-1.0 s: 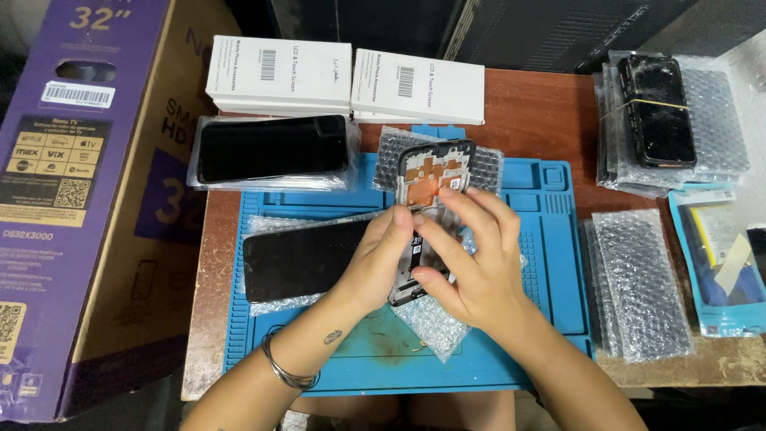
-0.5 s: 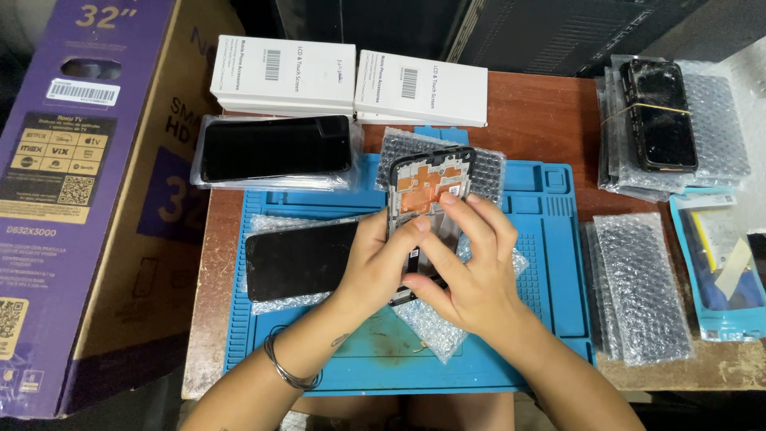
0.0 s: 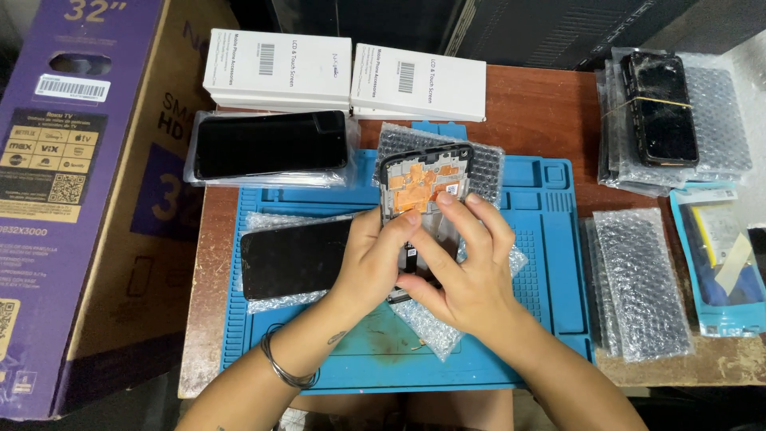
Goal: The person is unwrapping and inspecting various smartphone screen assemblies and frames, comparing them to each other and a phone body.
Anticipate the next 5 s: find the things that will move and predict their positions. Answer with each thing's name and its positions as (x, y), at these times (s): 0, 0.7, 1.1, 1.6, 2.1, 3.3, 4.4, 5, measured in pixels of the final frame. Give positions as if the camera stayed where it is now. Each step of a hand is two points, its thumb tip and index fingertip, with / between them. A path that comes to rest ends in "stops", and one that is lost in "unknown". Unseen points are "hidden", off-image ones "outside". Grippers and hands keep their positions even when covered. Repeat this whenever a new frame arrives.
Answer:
phone screen assembly with gray frame and copper foil: (424, 220) (410, 210) (406, 208) (409, 211) (413, 215) stops
left hand: (438, 224)/(428, 233) (425, 213)/(418, 220) (417, 215)/(413, 219) (413, 214)/(411, 216) (411, 216)/(410, 217) (407, 214)/(412, 211) (402, 214)/(412, 205) (399, 214)/(411, 203)
right hand: (395, 279)/(404, 226) (403, 286)/(404, 248) (404, 276)/(413, 224) (409, 273)/(421, 218) (413, 273)/(429, 217) (414, 271)/(432, 220) stops

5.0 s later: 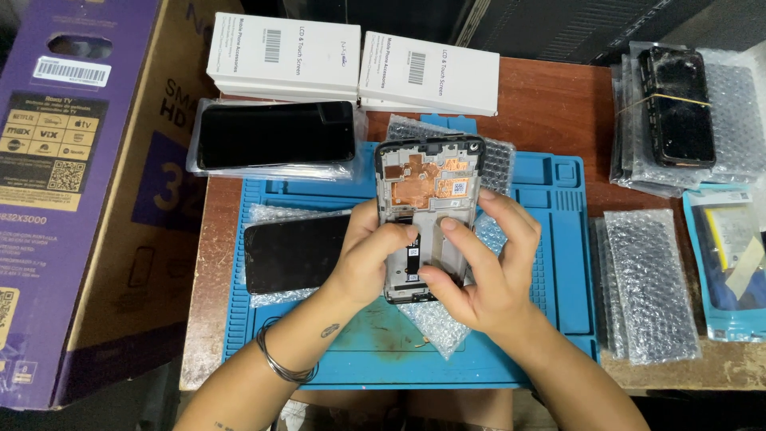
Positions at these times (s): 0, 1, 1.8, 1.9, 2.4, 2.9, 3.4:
phone screen assembly with gray frame and copper foil: (429, 217) (427, 213) (413, 193) (429, 184) (435, 183) (440, 190) (441, 201)
left hand: (411, 211)/(424, 200) (409, 207)/(426, 190) (367, 185)/(399, 134) (382, 191)/(411, 134) (393, 192)/(417, 143) (390, 199)/(432, 159) (398, 201)/(426, 161)
right hand: (424, 269)/(445, 222) (430, 267)/(454, 213) (402, 281)/(466, 223) (407, 276)/(484, 222) (408, 273)/(490, 223) (411, 283)/(496, 227) (448, 302)/(492, 224)

